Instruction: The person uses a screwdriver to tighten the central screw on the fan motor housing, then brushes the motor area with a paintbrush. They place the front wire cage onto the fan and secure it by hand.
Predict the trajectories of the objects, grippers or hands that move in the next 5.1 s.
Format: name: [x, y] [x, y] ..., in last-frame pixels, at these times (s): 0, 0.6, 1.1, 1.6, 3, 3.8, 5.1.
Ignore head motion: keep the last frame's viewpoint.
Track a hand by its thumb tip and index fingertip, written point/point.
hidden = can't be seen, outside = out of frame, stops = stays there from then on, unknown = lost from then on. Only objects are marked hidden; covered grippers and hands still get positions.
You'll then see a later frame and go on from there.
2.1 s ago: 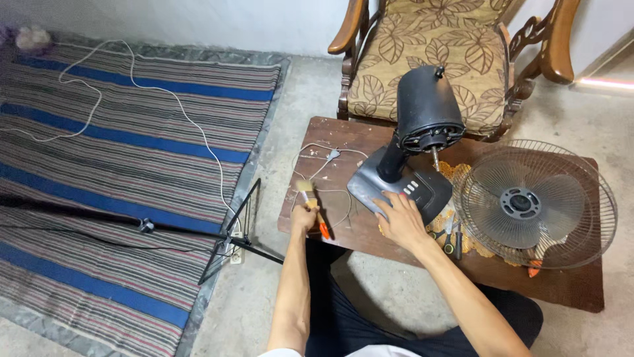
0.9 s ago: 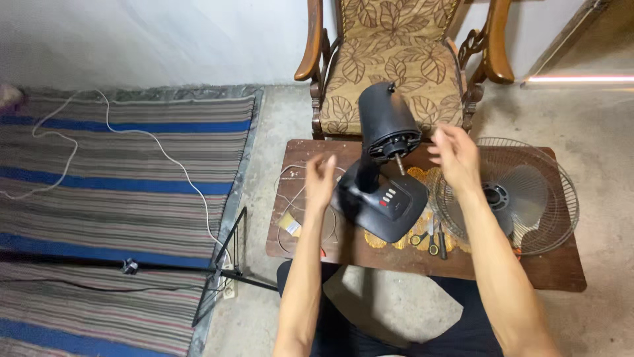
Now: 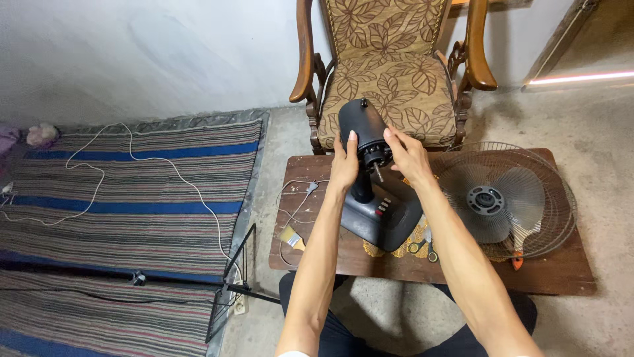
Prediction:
wire fan guard with black hub plate: [484, 200] [484, 200] [484, 200] [486, 190] [567, 127] [414, 143] [379, 176]
left hand: [352, 134]/[337, 131] [352, 133]/[337, 132] [329, 169]/[335, 173] [421, 203]/[411, 205] [463, 177]/[455, 168] [322, 171]/[335, 154] [311, 190]/[315, 179]
right hand: [386, 132]/[389, 126] [390, 132]/[390, 128] [424, 149]/[423, 146] [534, 201]/[559, 184] outside [501, 187]/[500, 188] [468, 147]/[460, 146]

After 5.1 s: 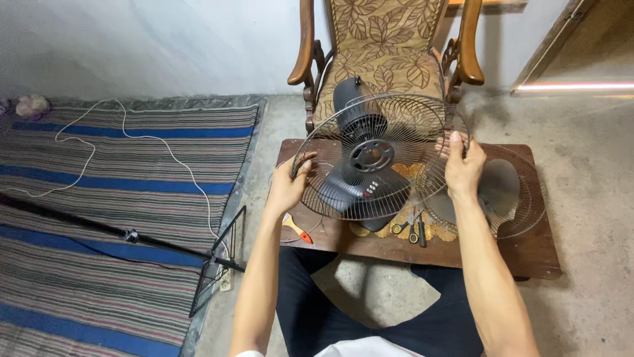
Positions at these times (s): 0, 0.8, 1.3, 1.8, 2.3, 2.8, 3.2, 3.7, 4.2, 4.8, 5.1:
wire fan guard with black hub plate: [372, 156] [365, 132] [363, 130] [363, 128] [361, 126] [361, 127] [361, 126] [358, 123] stops
left hand: [309, 164]/[313, 154] [304, 140]/[307, 132] [305, 137]/[307, 129] [304, 133]/[305, 127] [303, 133]/[304, 128] [302, 132]/[303, 128] [302, 129]/[302, 127] [300, 127]/[298, 124] [302, 125]/[301, 119] stops
right hand: [455, 134]/[448, 134] [443, 115]/[438, 114] [440, 114]/[435, 113] [440, 118]/[435, 119] [438, 116]/[436, 118] [439, 117]/[435, 119] [442, 124]/[457, 116] [357, 134]/[377, 125] [353, 127]/[375, 118] [358, 128]/[379, 112] [357, 128]/[381, 115]

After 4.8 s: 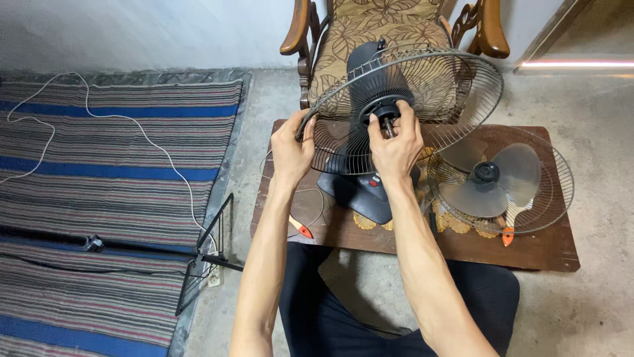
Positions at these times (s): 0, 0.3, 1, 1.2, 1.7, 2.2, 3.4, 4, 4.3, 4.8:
black plastic ring nut: [485, 173] [485, 173] [485, 173] [485, 173] [485, 173] [486, 171] [444, 195] [434, 186] [425, 185] [411, 171]
left hand: [312, 118]/[311, 110] [312, 119]/[311, 110] [310, 117]/[309, 111] [309, 119]/[308, 118] [313, 117]/[312, 115] [314, 117]/[312, 115] [306, 125]/[302, 122] stops
right hand: [373, 119]/[400, 100] [372, 118]/[402, 103] [370, 149]/[409, 121] [378, 153]/[408, 128] [414, 168]/[425, 154] [476, 181]/[490, 165] [425, 211]/[465, 190] [454, 177]/[421, 181] [439, 177]/[420, 184] [411, 163]/[413, 150]

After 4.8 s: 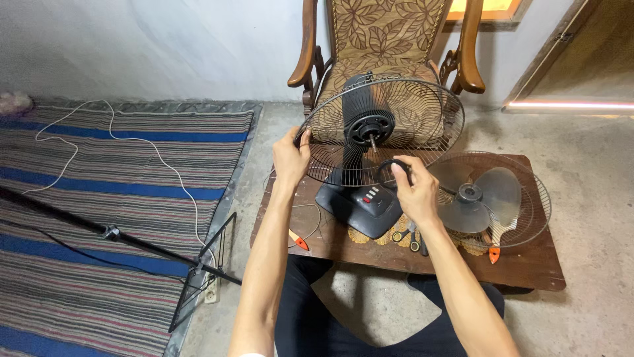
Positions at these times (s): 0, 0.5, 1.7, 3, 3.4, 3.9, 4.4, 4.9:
black plastic ring nut: [394, 174] [379, 154] [371, 133] stops
right hand: [394, 165]/[396, 156] [386, 152]/[389, 134] [382, 139]/[387, 136] [365, 130]/[386, 136] [379, 126]/[373, 148] [387, 125]/[377, 143] [386, 126]/[384, 143] [390, 126]/[367, 150]

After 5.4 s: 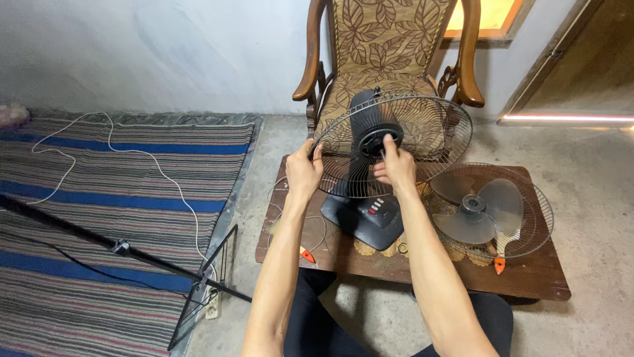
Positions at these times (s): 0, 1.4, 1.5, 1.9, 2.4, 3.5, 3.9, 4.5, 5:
right hand: [390, 137]/[384, 159] [380, 142]/[391, 157] [391, 138]/[379, 162] [388, 139]/[388, 159] [386, 138]/[382, 162] [379, 145]/[391, 159] [384, 142]/[398, 152] [376, 143]/[389, 157] [380, 140]/[380, 162]

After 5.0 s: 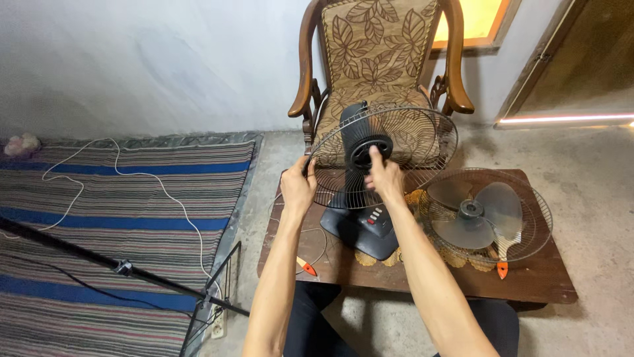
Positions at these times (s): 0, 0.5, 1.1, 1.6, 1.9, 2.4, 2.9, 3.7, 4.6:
right hand: [373, 147]/[375, 169] [380, 147]/[368, 175] [383, 146]/[375, 171] [378, 147]/[392, 156] [378, 145]/[371, 171] [386, 147]/[366, 174] [386, 147]/[365, 173] [362, 159]/[391, 159] [362, 160]/[392, 153]

